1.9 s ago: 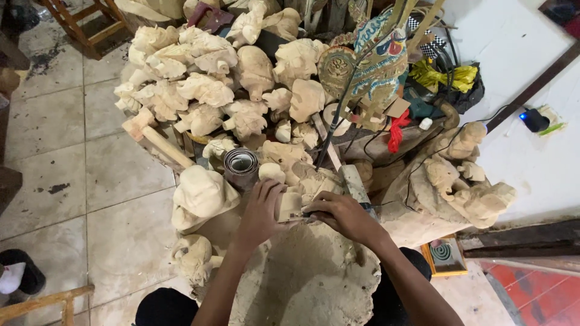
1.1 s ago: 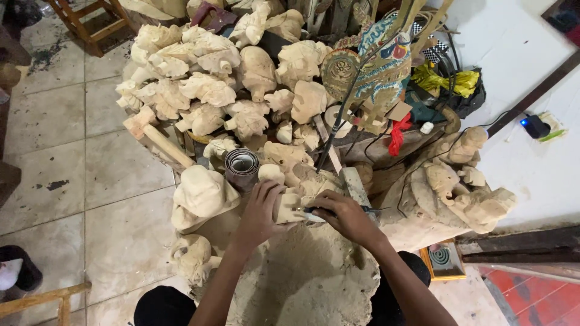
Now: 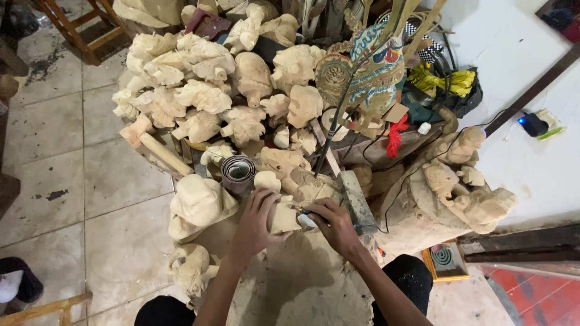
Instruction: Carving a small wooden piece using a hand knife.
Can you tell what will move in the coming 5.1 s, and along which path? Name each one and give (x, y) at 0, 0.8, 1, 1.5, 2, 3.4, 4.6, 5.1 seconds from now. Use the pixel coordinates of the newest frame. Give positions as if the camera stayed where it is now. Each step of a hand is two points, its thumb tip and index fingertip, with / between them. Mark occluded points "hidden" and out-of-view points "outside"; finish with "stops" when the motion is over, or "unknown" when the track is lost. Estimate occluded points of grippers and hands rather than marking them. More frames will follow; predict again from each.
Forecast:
left hand: (290, 234)/(281, 197) (292, 232)/(280, 197) (291, 233)/(279, 197) (293, 239)/(274, 199) (294, 241)/(277, 200) (293, 237)/(272, 199) (297, 235)/(275, 200) (301, 226)/(279, 198)

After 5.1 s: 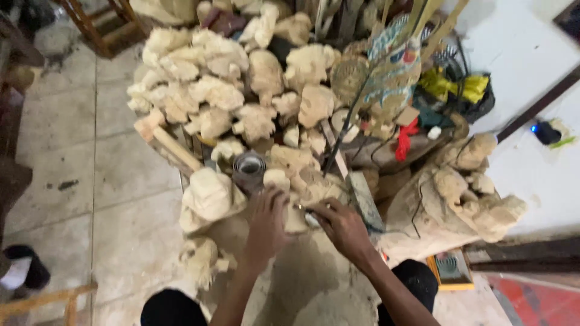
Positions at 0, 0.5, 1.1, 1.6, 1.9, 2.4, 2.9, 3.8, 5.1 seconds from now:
dark-handled carving knife: (315, 212) (318, 210) (320, 210) (320, 216) (321, 225) (319, 221) (316, 219) (313, 222) (312, 225)
left hand: (309, 226)/(288, 198) (314, 234)/(293, 195) (315, 234)/(298, 197) (308, 240)/(292, 201) (307, 241)/(294, 205) (304, 241)/(287, 203) (299, 246)/(280, 205) (295, 239)/(279, 201) (297, 240)/(280, 206)
right hand: (313, 216)/(309, 209) (315, 210)/(311, 203) (317, 211)/(313, 203) (320, 216)/(313, 207) (316, 226)/(309, 217) (313, 222)/(306, 213) (309, 220)/(303, 215) (305, 223)/(299, 215) (306, 226)/(298, 214)

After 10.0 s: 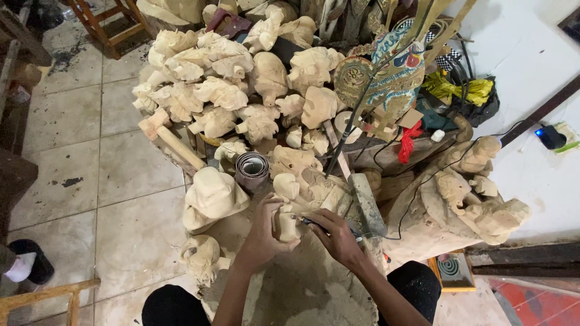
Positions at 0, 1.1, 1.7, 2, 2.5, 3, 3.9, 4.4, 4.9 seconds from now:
dark-handled carving knife: (314, 224) (314, 224) (317, 211) (315, 212) stops
right hand: (310, 226)/(306, 217) (310, 227)/(304, 214) (314, 212)/(309, 201) (313, 211)/(305, 199) (311, 214)/(308, 208) (312, 215)/(305, 209) (310, 217)/(305, 209) (310, 213)/(308, 211) (310, 215)/(308, 213)

